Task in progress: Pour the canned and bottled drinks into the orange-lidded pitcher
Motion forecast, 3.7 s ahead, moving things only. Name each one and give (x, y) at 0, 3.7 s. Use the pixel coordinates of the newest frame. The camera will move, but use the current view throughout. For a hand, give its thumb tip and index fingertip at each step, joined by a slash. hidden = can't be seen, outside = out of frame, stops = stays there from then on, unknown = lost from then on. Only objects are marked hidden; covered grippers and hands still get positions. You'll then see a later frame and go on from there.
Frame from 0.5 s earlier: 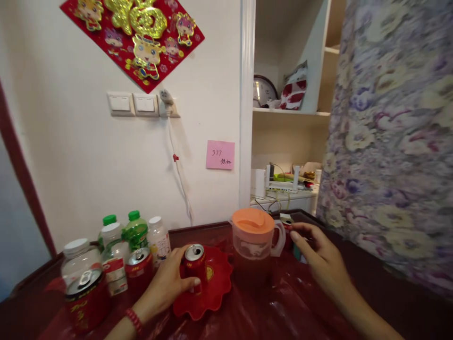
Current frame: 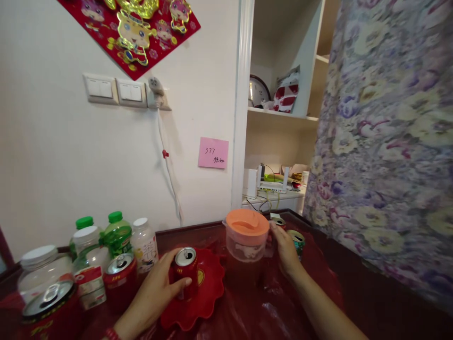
orange-lidded pitcher: (246, 251) (241, 265)
left hand: (187, 275)/(186, 250) (199, 300)/(192, 261)
right hand: (269, 222)/(264, 229) (244, 233)/(254, 238)

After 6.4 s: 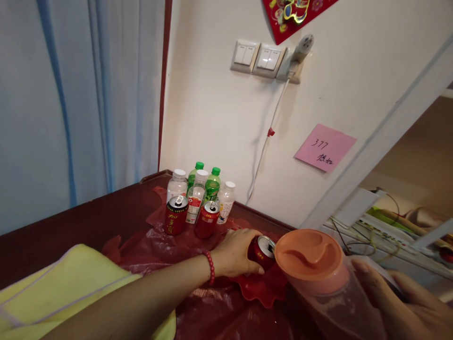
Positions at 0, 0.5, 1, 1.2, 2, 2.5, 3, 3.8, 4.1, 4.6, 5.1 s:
left hand: (264, 277)/(264, 240) (264, 277)/(264, 239) (264, 278)/(264, 240) (264, 278)/(264, 240) (264, 278)/(264, 241) (264, 277)/(264, 240) (264, 277)/(264, 241) (263, 276)/(264, 240) (263, 277)/(265, 241) (261, 272)/(264, 238) (261, 268)/(266, 238)
right hand: (357, 261)/(361, 274) (358, 261)/(361, 275) (359, 263)/(362, 274) (359, 262)/(362, 278) (354, 266)/(356, 276) (354, 264)/(357, 278) (355, 266)/(360, 283) (356, 267)/(361, 279) (354, 266)/(358, 280) (358, 260)/(370, 290) (357, 258)/(359, 278)

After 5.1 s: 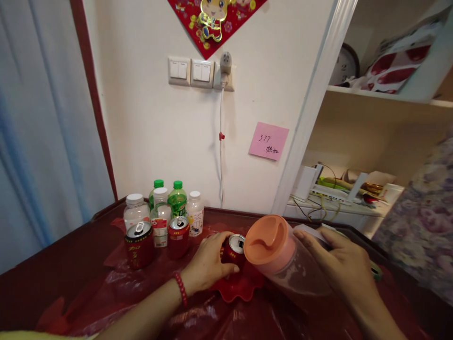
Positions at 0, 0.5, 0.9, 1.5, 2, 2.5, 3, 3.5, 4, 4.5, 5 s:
right hand: (298, 231)/(307, 246) (298, 232)/(308, 248) (299, 233)/(305, 237) (299, 234)/(311, 247) (298, 234)/(307, 241) (298, 232)/(305, 240) (299, 233)/(305, 235) (298, 234)/(305, 243) stops

